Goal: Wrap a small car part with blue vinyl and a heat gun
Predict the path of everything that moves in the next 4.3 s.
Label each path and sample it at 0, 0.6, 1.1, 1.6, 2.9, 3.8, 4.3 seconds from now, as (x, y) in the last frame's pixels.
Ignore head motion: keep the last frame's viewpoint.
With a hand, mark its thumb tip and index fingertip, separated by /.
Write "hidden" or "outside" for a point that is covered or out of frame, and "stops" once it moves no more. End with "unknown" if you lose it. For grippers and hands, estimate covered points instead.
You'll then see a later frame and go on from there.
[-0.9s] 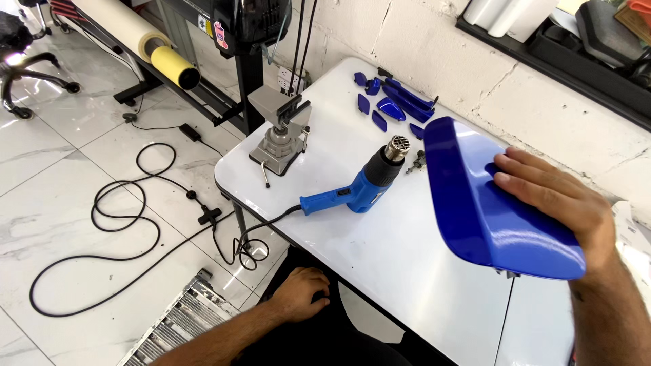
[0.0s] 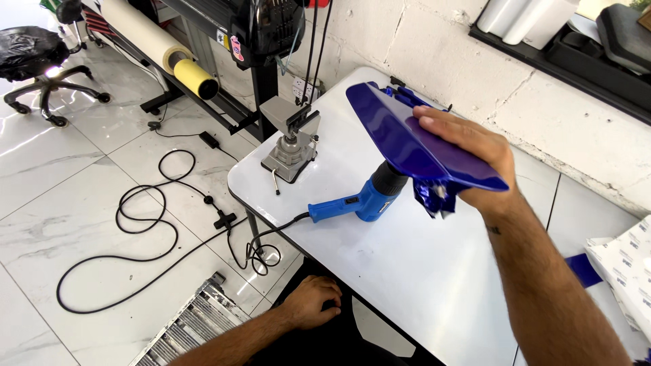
blue vinyl-wrapped mirror cover: (422, 145) (387, 72) (438, 74) (480, 101) (438, 208) (377, 139) (548, 85)
right hand: (427, 162)/(424, 122) (411, 85)/(404, 58) (466, 84)/(455, 62) (505, 114)/(499, 94) (470, 216)/(456, 191) (416, 158)/(387, 119) (531, 122)/(541, 99)

